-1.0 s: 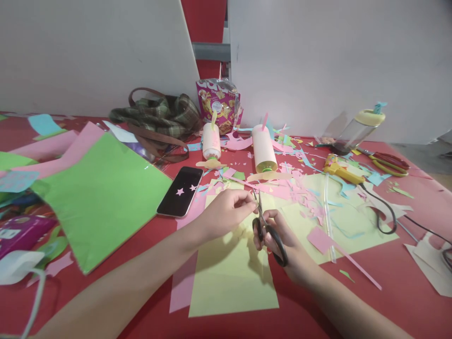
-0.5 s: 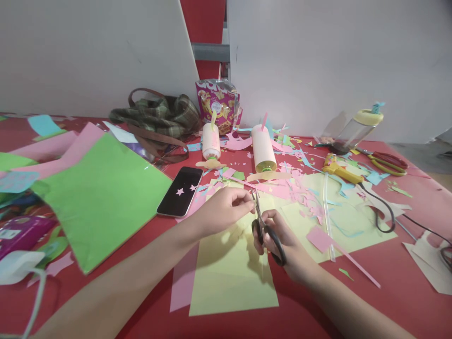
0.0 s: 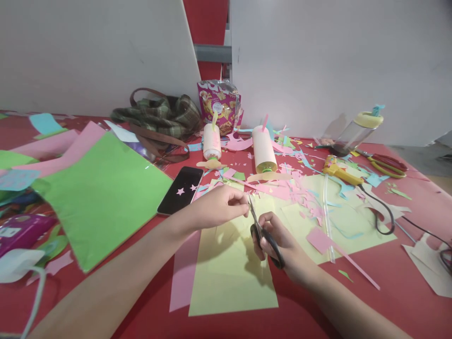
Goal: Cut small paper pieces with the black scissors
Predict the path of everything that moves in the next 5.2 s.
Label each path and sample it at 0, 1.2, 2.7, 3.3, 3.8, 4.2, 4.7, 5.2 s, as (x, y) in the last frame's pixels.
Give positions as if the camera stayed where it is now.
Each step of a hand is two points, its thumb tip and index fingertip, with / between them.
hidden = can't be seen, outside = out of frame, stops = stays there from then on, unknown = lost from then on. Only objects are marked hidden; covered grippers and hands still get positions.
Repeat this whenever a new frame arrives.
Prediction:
black-handled scissors: (260, 229) (271, 221) (277, 216) (278, 216) (268, 216) (263, 217) stops
small yellow paper cutout: (250, 205) (259, 231) (264, 225) (266, 226) (255, 196) (256, 201) stops
left hand: (248, 208)/(245, 217) (257, 234)/(249, 247) (260, 230)/(254, 241) (265, 227)/(255, 237) (252, 196)/(248, 208) (254, 204)/(252, 216) (255, 206)/(254, 217) (257, 206)/(256, 218)
right hand: (260, 238)/(262, 232) (260, 237)/(275, 220) (267, 229)/(281, 214) (268, 228)/(282, 214) (270, 226)/(272, 222) (270, 233)/(267, 226) stops

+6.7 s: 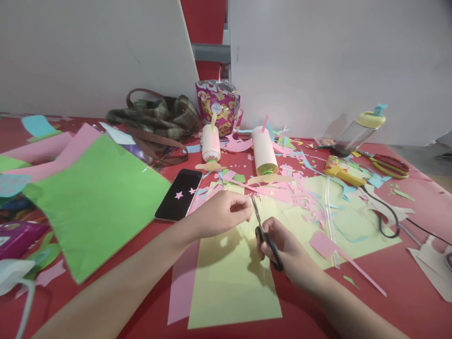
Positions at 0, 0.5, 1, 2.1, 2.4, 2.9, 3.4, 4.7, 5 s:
black-handled scissors: (263, 234) (277, 225) (275, 225) (270, 224) (266, 227) (268, 227) (268, 226) (265, 228) (264, 232)
small yellow paper cutout: (253, 207) (262, 240) (261, 237) (257, 202) (260, 206) (261, 209) (261, 210) (258, 207) (256, 210)
left hand: (249, 212)/(244, 222) (258, 243)/(248, 252) (256, 236)/(255, 248) (255, 203)/(252, 217) (257, 209)/(255, 222) (259, 211)/(256, 223) (262, 211)/(262, 224) (257, 211)/(257, 222) (254, 213)/(251, 223)
right hand: (261, 241)/(267, 238) (265, 240)/(280, 227) (264, 241)/(279, 227) (269, 239)/(273, 227) (270, 244)/(271, 229) (272, 242)/(270, 228) (272, 239)/(270, 229) (269, 244)/(269, 234) (267, 245)/(267, 235)

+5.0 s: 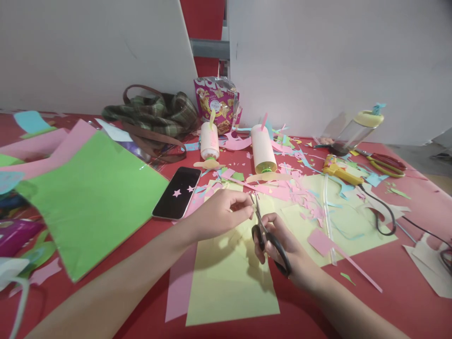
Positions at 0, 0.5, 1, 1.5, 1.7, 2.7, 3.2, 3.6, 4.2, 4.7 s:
black-handled scissors: (263, 230) (262, 233) (275, 222) (275, 223) (276, 222) (264, 224) stops
small yellow paper cutout: (255, 207) (252, 208) (260, 237) (260, 235) (262, 235) (258, 206) stops
left hand: (252, 210)/(249, 220) (251, 208)/(244, 220) (254, 239)/(249, 251) (255, 234)/(254, 246) (259, 236)/(254, 248) (256, 208)/(254, 222) stops
right hand: (265, 242)/(265, 233) (260, 240)/(267, 233) (264, 237)/(279, 222) (263, 238)/(279, 222) (264, 237)/(281, 222) (269, 239)/(267, 226) (271, 238)/(269, 228) (270, 237)/(268, 228) stops

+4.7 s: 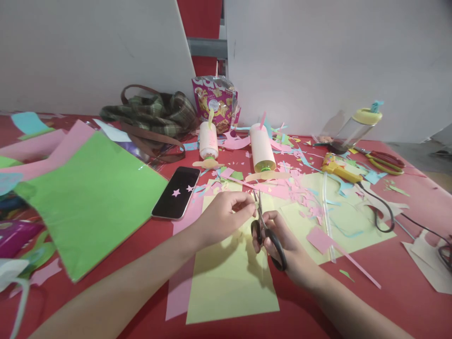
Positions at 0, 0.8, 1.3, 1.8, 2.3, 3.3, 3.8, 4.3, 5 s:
black-handled scissors: (263, 224) (258, 233) (273, 220) (270, 224) (273, 220) (265, 222) (265, 222) (264, 222) (261, 229)
small yellow paper cutout: (256, 204) (248, 209) (256, 233) (257, 238) (260, 234) (258, 205) (259, 206) (258, 205) (253, 207)
left hand: (254, 206)/(253, 219) (244, 212)/(239, 223) (248, 236)/(245, 247) (249, 241)/(244, 251) (255, 237)/(251, 248) (256, 208)/(254, 220) (258, 208)/(257, 222) (258, 206)/(255, 221) (249, 210)/(249, 222)
right hand: (265, 237)/(264, 229) (258, 245)/(262, 237) (262, 234)/(277, 220) (257, 243)/(275, 223) (261, 238)/(277, 221) (271, 240)/(268, 226) (270, 237)/(267, 227) (270, 235)/(268, 228) (265, 244)/(265, 232)

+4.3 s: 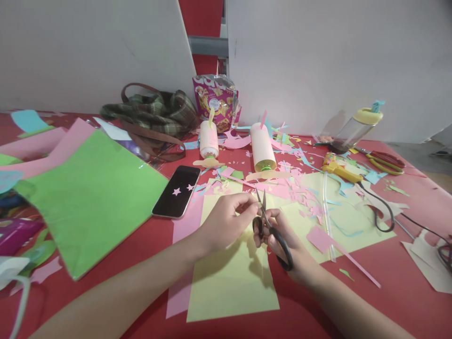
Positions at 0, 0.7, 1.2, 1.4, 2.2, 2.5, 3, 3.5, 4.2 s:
black-handled scissors: (265, 221) (262, 228) (259, 232) (263, 227) (277, 217) stops
small yellow paper cutout: (259, 204) (254, 206) (248, 208) (248, 208) (261, 229) (261, 228) (262, 227) (233, 200) (227, 191)
left hand: (259, 205)/(256, 220) (250, 208)/(249, 221) (244, 211)/(241, 224) (243, 212)/(239, 225) (256, 231)/(259, 245) (260, 229)/(260, 240) (262, 228)/(258, 238) (233, 202)/(227, 210) (217, 196)/(220, 198)
right hand: (271, 234)/(268, 227) (266, 243)/(265, 231) (259, 246)/(263, 231) (263, 237)/(267, 228) (265, 230)/(281, 218) (265, 230)/(281, 217) (263, 232)/(280, 218) (263, 227)/(277, 216) (265, 225)/(279, 215)

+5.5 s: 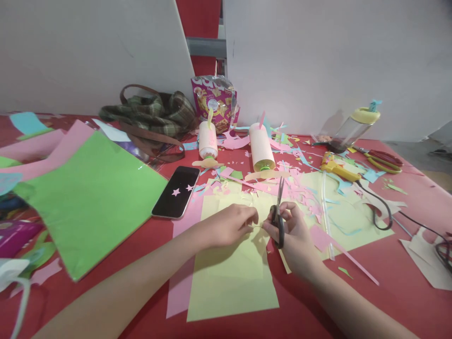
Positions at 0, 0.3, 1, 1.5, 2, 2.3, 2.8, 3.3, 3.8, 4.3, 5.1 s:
small yellow paper scrap: (257, 226) (260, 221) (265, 221) (266, 221) (265, 221) (263, 221) (267, 219) (266, 222) (265, 222) stops
left hand: (252, 227)/(255, 229) (257, 220)/(258, 221) (263, 222)/(257, 222) (263, 220)/(260, 223) (261, 217)/(260, 220) (261, 217)/(259, 219) (268, 219)/(269, 229) (267, 223)/(265, 237) (268, 222)/(266, 236) (265, 222)/(266, 237) (262, 226)/(261, 233)

